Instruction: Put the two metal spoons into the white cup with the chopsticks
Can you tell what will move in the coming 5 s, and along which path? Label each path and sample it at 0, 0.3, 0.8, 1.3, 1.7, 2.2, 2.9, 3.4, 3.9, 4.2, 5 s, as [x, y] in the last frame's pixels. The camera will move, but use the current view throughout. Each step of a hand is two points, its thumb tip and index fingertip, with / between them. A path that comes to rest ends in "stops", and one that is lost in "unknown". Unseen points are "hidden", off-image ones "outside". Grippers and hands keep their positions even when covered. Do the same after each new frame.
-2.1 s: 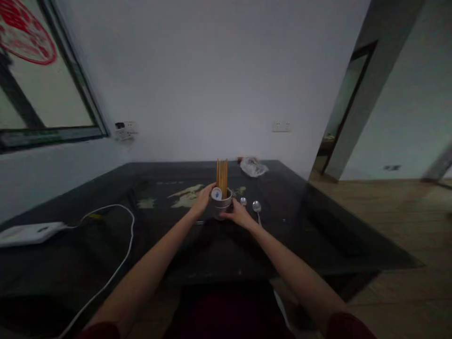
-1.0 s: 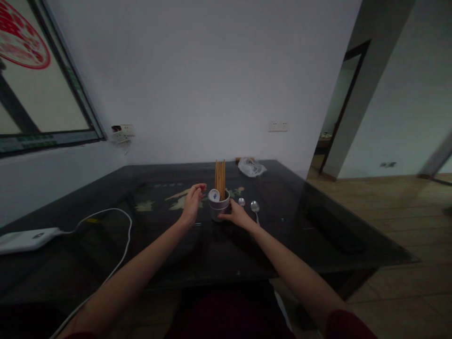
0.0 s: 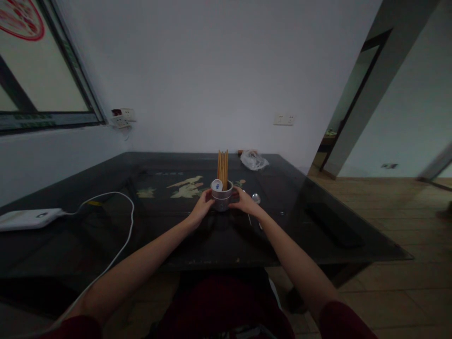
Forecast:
large round metal spoon: [257, 202] [257, 202] [257, 202] [257, 206] [256, 206] [254, 197] [253, 168] [229, 168] [228, 178] [228, 179] [228, 183]
left hand: [215, 201]/[214, 190] [215, 203]/[215, 190] [223, 206]/[217, 187] stops
right hand: [229, 206]/[230, 187] [248, 189]/[246, 187] [255, 198]/[258, 198] [254, 207]/[259, 202] [256, 205]/[258, 202] [254, 193]/[255, 196] [254, 168]/[254, 169] [228, 168]/[231, 170] [227, 177]/[230, 178] [229, 180]/[233, 183] [228, 181]/[232, 187]

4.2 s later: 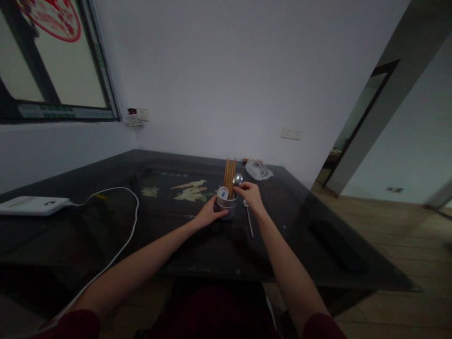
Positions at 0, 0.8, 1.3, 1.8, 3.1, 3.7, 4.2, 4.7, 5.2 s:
long thin metal spoon: [249, 215] [249, 215] [249, 215] [249, 215] [249, 215] [249, 215] [249, 215] [254, 223] [266, 215]
left hand: [228, 212]/[224, 197] [227, 212]/[224, 197] [227, 212]/[223, 197] [227, 212]/[223, 197] [215, 195]/[216, 183] [262, 207]/[260, 207] [250, 206]/[249, 208] [252, 209]/[251, 209] [264, 204]/[260, 202]
right hand: [234, 187]/[238, 191] [234, 189]/[236, 195] [236, 187]/[239, 186] [243, 184]/[243, 184] [246, 211]/[247, 208] [260, 206]/[262, 206] [257, 207]/[261, 206] [257, 207]/[261, 206] [264, 209]/[264, 209]

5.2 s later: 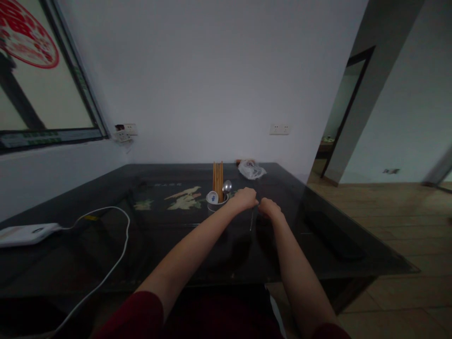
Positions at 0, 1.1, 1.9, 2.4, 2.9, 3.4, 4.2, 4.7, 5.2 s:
long thin metal spoon: [253, 215] [213, 174] [219, 189] [217, 186] [218, 188] [218, 188] [230, 183] stops
left hand: [255, 203]/[252, 201] [217, 168]/[215, 175] [223, 187]/[220, 189] [221, 185]/[218, 187] [221, 187]/[217, 188] [222, 188]/[217, 189] [217, 177]/[215, 181] [231, 189]/[227, 188] [230, 190]/[226, 191]
right hand: [259, 208]/[259, 208] [221, 217]/[221, 195] stops

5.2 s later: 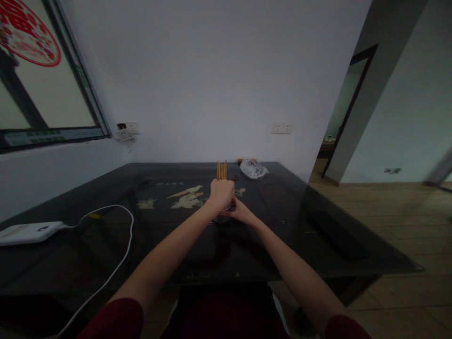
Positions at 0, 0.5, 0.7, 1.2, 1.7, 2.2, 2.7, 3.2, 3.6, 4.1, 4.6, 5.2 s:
long thin metal spoon: [234, 180] [235, 181] [235, 180] [224, 183] [224, 186] [225, 187] [231, 187] [235, 190] stops
left hand: [234, 189]/[229, 190] [233, 190]/[230, 191] [233, 189]/[229, 191] [226, 183]/[222, 185] [225, 190]/[221, 192] [225, 192]/[222, 192] [228, 194]/[224, 192] [218, 182]/[217, 183] [209, 193]/[209, 191] [213, 211]/[215, 198] [215, 217]/[218, 204] [220, 217]/[220, 202]

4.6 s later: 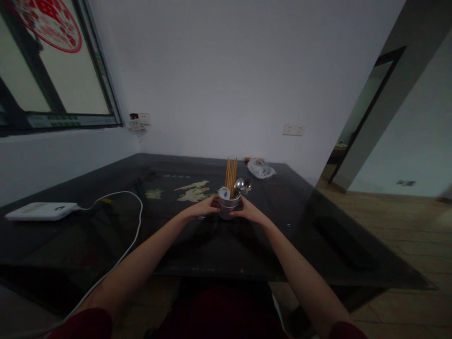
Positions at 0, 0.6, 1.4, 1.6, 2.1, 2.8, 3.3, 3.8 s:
white cup with chopsticks: [229, 206] [229, 205] [252, 208] [264, 207] [279, 207] stops
large round metal spoon: [238, 189] [239, 189] [260, 192] [273, 192] [288, 191] stops
long thin metal spoon: [244, 188] [244, 188] [267, 190] [281, 190] [297, 191] stops
left hand: [221, 213]/[224, 200] [226, 214]/[226, 199] [246, 218]/[248, 202] [259, 217]/[261, 201] [271, 216]/[274, 200] [267, 216]/[272, 203] stops
right hand: [229, 216]/[231, 196] [228, 217]/[232, 201] [253, 219]/[253, 204] [266, 218]/[265, 203] [280, 216]/[279, 203] stops

